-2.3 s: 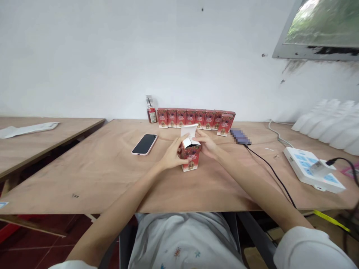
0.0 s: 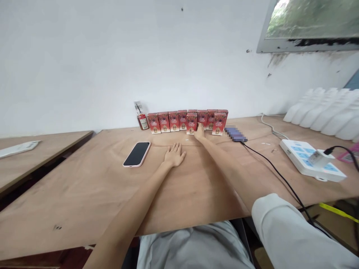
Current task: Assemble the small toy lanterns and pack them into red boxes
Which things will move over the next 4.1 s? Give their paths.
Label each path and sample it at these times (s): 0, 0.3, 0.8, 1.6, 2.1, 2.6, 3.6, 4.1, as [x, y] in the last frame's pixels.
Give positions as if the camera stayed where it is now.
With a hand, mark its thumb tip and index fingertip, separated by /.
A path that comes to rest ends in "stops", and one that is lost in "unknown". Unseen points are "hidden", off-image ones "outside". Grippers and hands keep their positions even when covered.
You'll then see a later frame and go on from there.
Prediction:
red lantern box: [219, 123] [219, 123] [219, 123] [219, 123] [219, 123] [219, 123] [216, 131] [181, 151]
right hand: [191, 131]/[192, 121] [207, 139]/[204, 132] [231, 139]/[240, 134] [234, 139]/[238, 135] [234, 139]/[244, 131] [221, 133]/[223, 122] [211, 125]/[212, 113] [185, 150]/[186, 140]

